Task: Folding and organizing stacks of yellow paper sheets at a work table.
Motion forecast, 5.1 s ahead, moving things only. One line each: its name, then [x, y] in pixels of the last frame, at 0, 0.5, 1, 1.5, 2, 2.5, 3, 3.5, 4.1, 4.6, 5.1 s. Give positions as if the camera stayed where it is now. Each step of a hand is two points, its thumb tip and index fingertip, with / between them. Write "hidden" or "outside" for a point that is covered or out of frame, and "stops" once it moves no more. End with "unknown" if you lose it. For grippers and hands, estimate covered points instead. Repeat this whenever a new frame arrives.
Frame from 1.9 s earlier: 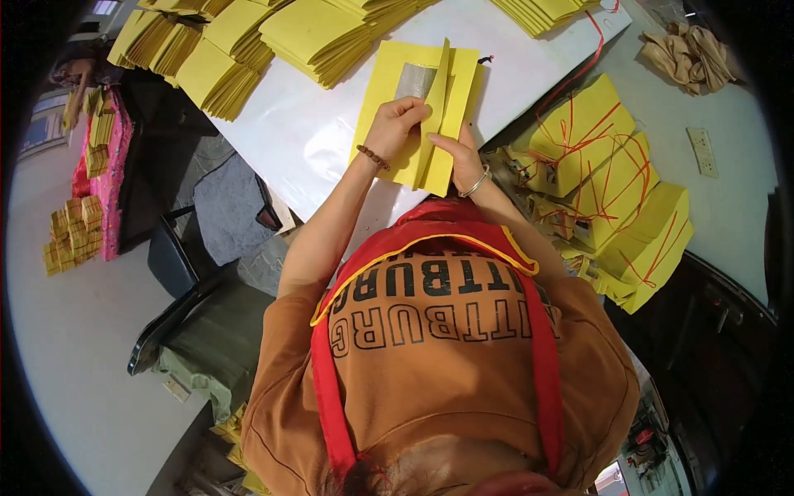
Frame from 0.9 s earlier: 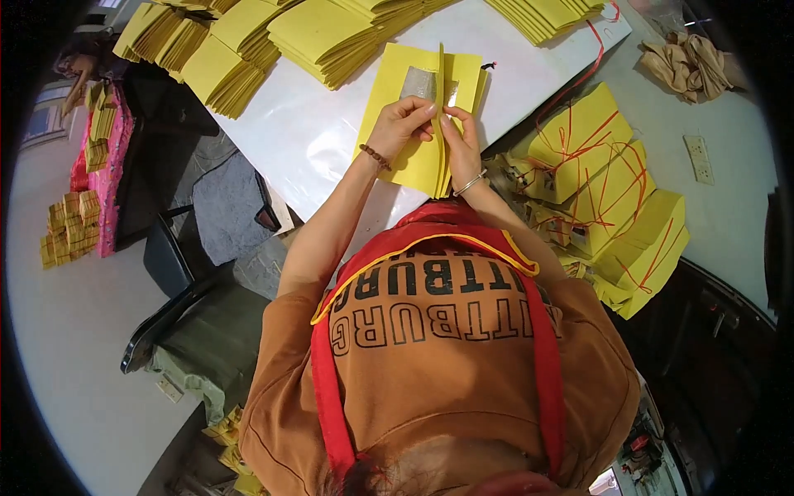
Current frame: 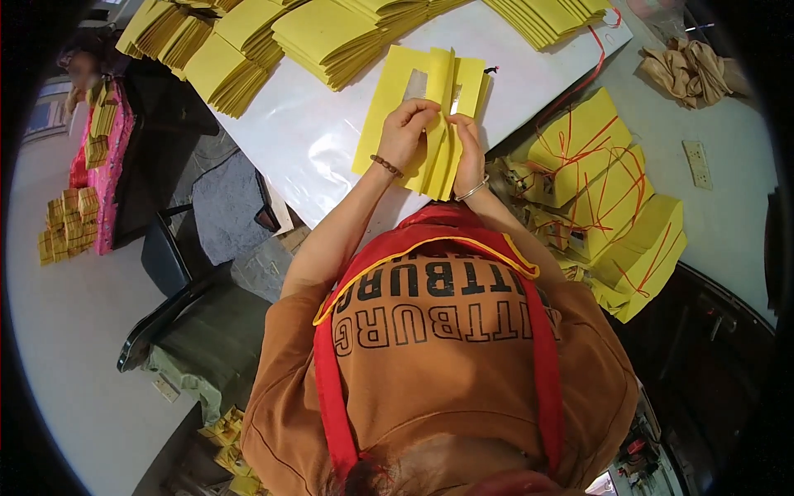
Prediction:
left hand: [429, 110]/[437, 110] [425, 108]/[426, 96] [465, 132]/[439, 95] [457, 138]/[440, 102] [438, 118]/[436, 116] [433, 118]/[440, 103] [445, 120]/[441, 110] [429, 114]/[435, 102] [443, 121]/[441, 112] [437, 120]/[439, 108] [444, 126]/[441, 108]
right hand: [459, 125]/[451, 118] [474, 118]/[460, 99] [463, 120]/[456, 108] [465, 111]/[455, 105] [474, 118]/[458, 108] [464, 128]/[454, 111] [455, 133]/[454, 111] stops

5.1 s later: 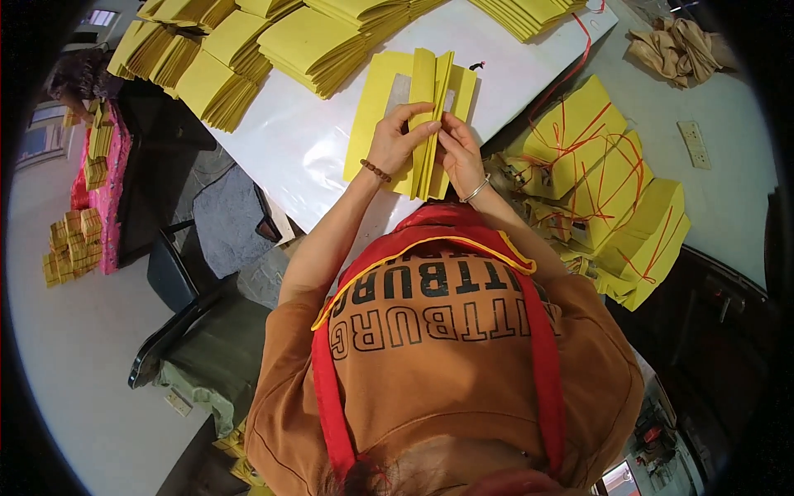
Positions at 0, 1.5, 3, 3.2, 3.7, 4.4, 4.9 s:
left hand: [433, 126]/[430, 108] [418, 117]/[422, 105] [424, 123]/[424, 123] [422, 121]/[422, 125] [417, 118]/[419, 122] [424, 120]/[426, 112] [441, 128]/[433, 115]

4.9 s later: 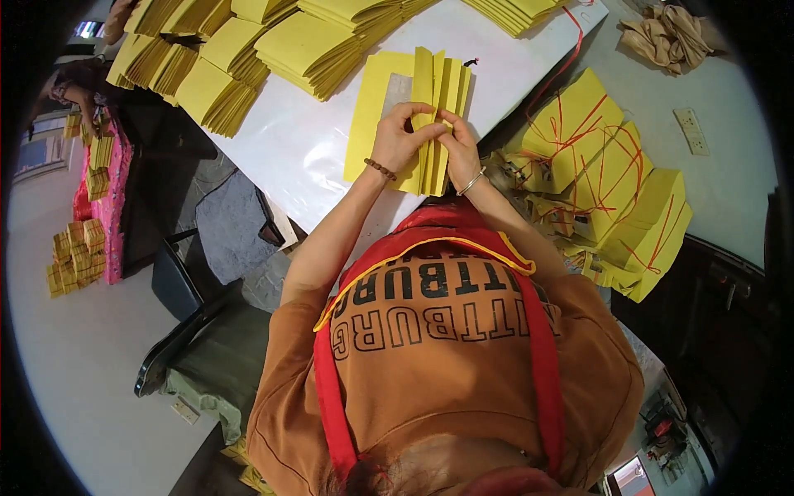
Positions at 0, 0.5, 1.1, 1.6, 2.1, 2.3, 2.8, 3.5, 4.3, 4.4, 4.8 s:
batch of yellow paper sheets with silver foil: [404, 114] [402, 113] [401, 114] [398, 119] [389, 121] [406, 111] [415, 110] [416, 143] [407, 117] stops
left hand: [438, 125]/[429, 113] [422, 120]/[422, 121] [423, 120]/[425, 117] [417, 113]/[407, 88] [409, 112]/[410, 93] [387, 103]/[387, 84] [369, 115]/[345, 84] [386, 182]/[393, 158] [377, 137]/[364, 127] [377, 136]/[358, 121] [379, 137]/[351, 114]
right hand: [437, 128]/[434, 114] [437, 127]/[433, 112] [444, 120]/[438, 118] [439, 119]/[436, 116] [431, 127]/[443, 115] [440, 118]/[441, 112] [448, 118]/[454, 102] [457, 138]/[457, 122] [446, 128]/[450, 114] [446, 125]/[453, 110] [446, 126]/[449, 116]

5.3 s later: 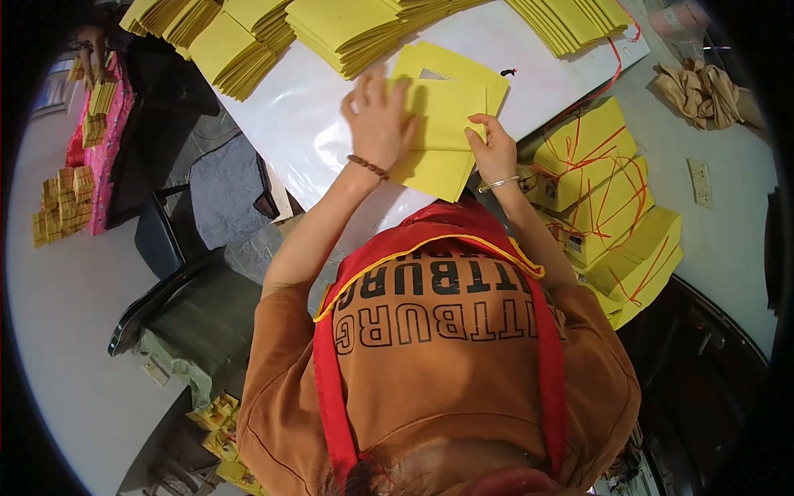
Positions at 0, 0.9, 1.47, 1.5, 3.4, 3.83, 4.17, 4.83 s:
stack of yellow paper sheets with silver foil: [434, 165] [434, 165] [434, 165] [434, 165] [436, 120] stops
left hand: [413, 115]/[407, 80] [419, 118]/[420, 88] [432, 155]/[435, 112] [431, 153]/[436, 112] [398, 139]/[396, 112] [403, 130]/[388, 96] [400, 127]/[401, 95] [453, 117]/[451, 107]
right hand: [467, 132]/[471, 121] [427, 143]/[436, 109] [473, 121]/[475, 100] [490, 113]/[489, 96] [580, 49]/[580, 48] [485, 134]/[488, 121] [473, 149]/[485, 128] [442, 151]/[459, 119]

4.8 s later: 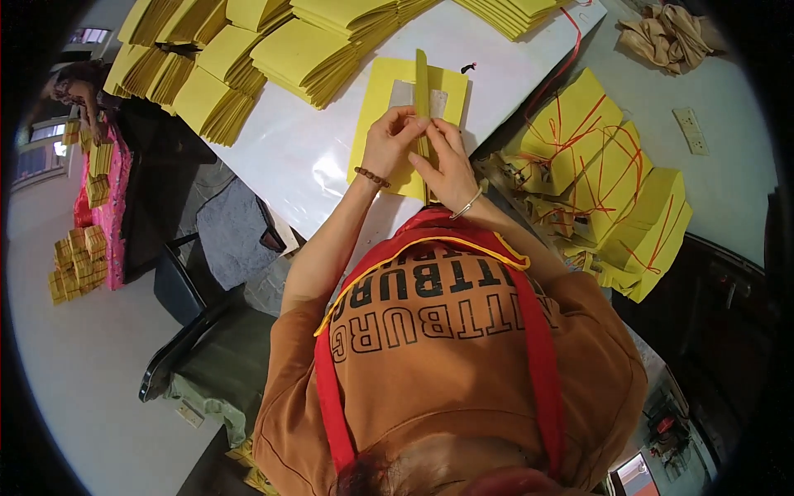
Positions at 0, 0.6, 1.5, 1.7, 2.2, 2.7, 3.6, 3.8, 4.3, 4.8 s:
right hand: [417, 156]/[428, 122] [428, 124]/[427, 106] [428, 122]/[425, 117] [431, 122]/[425, 122] [432, 123]/[427, 125] stops

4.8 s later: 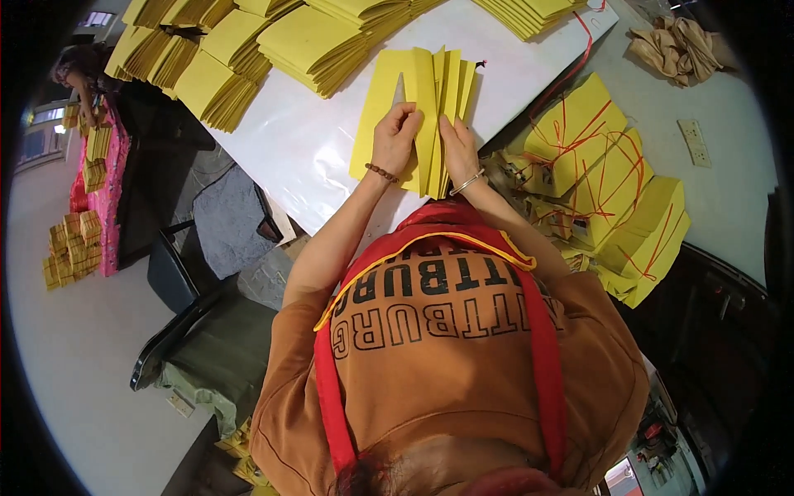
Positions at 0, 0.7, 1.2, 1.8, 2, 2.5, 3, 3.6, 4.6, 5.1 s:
left hand: [420, 114]/[422, 105] [432, 117]/[427, 107] [431, 114]/[428, 100] [430, 118]/[428, 110] [422, 112]/[423, 102] [436, 119]/[431, 106] [429, 117]/[428, 108] [417, 117]/[414, 102] [426, 112]/[424, 113] [415, 110]/[413, 99]

